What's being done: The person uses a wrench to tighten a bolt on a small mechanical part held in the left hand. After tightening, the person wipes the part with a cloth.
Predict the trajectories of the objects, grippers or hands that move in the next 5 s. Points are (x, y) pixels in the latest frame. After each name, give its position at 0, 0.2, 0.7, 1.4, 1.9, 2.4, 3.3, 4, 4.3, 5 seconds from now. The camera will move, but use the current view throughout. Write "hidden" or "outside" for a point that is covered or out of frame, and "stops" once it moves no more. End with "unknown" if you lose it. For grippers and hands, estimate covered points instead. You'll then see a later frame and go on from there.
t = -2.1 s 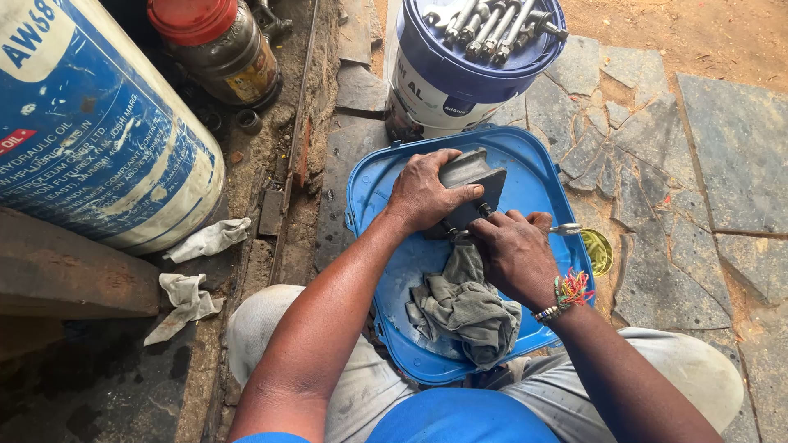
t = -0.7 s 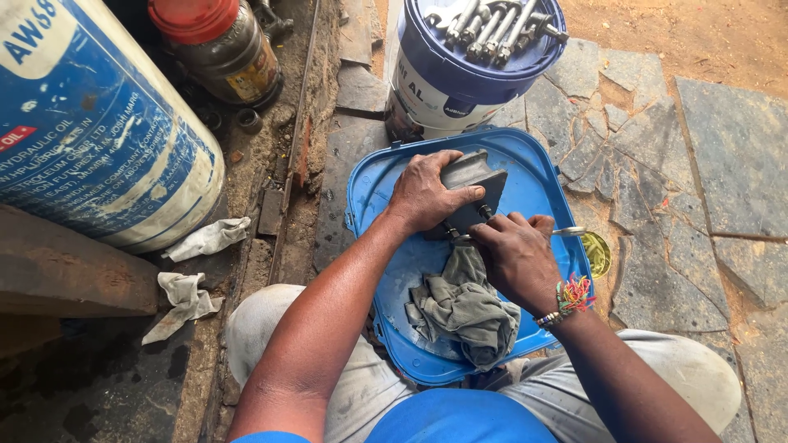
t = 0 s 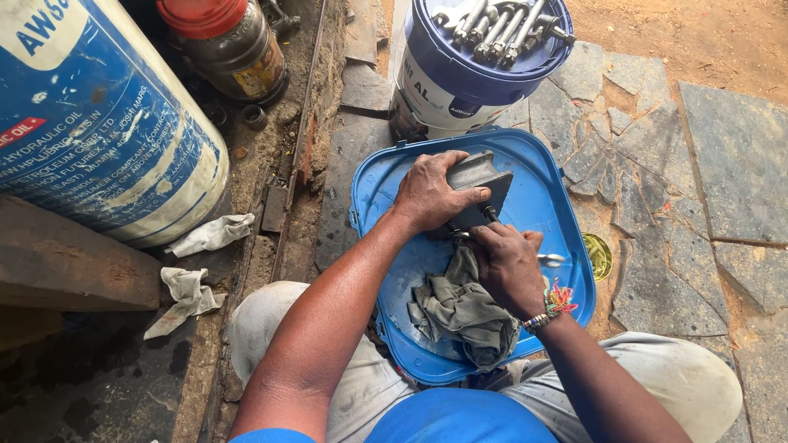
silver ring wrench: (510, 249) (502, 259) (518, 243) (518, 243) (506, 263) (525, 234) (522, 238) (510, 252) (527, 232) (512, 245)

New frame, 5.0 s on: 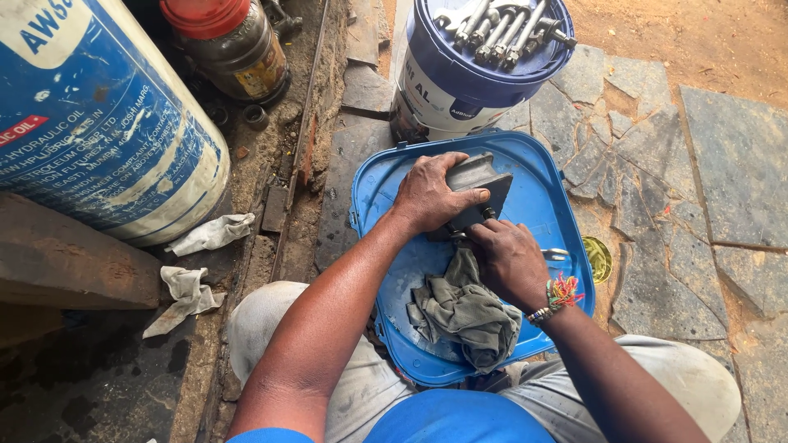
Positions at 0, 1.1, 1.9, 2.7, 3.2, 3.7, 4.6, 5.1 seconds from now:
silver ring wrench: (512, 245) (523, 242) (503, 254) (520, 241) (499, 260) (511, 255) stops

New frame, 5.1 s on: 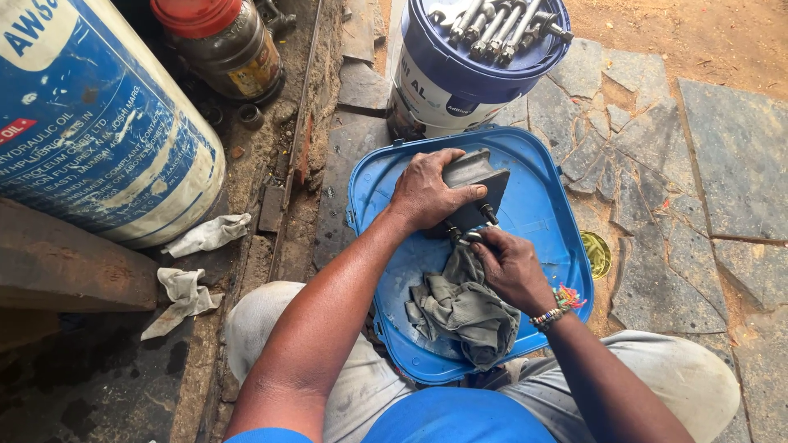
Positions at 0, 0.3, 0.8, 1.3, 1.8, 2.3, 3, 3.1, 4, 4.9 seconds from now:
silver ring wrench: (504, 255) (516, 243) (511, 243) (500, 258) (516, 242) (510, 245) (512, 252) (518, 244) (497, 257) (515, 238)

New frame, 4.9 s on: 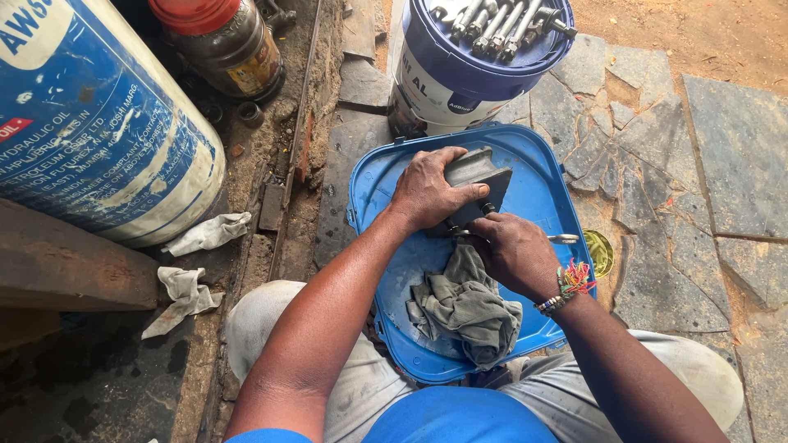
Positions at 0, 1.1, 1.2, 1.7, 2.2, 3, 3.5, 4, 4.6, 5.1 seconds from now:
silver ring wrench: (517, 236) (517, 244) (515, 243) (508, 242) (499, 257) (521, 237) (502, 251) (507, 256) (522, 236) (503, 256)

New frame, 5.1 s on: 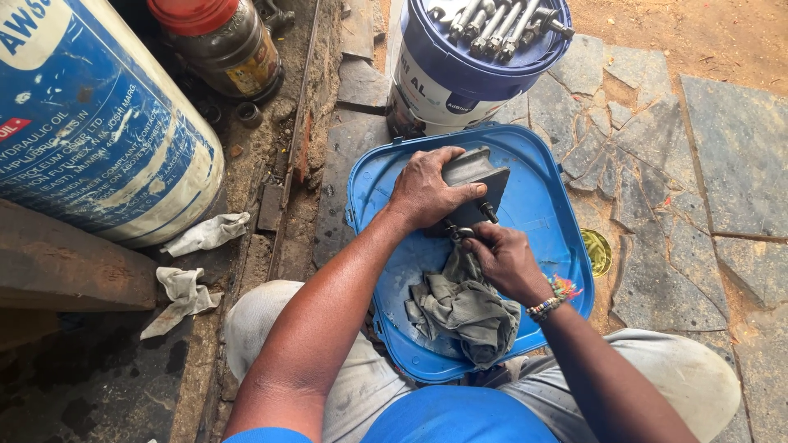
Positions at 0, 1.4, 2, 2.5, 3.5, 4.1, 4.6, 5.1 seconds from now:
silver ring wrench: (502, 255) (501, 253) (514, 246) (508, 243) (514, 235) (507, 253) (521, 236) (501, 254)

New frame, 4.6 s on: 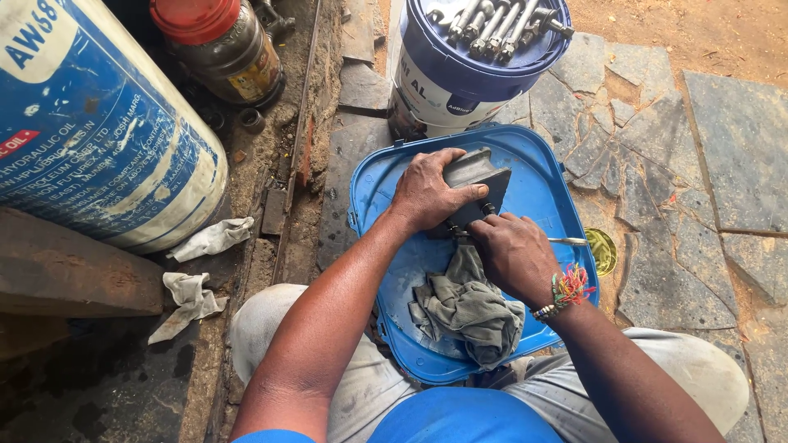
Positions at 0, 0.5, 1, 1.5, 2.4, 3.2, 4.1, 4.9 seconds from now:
silver ring wrench: (522, 237) (502, 256) (517, 240) (501, 247) (514, 233) (510, 249) (501, 256) (520, 232)

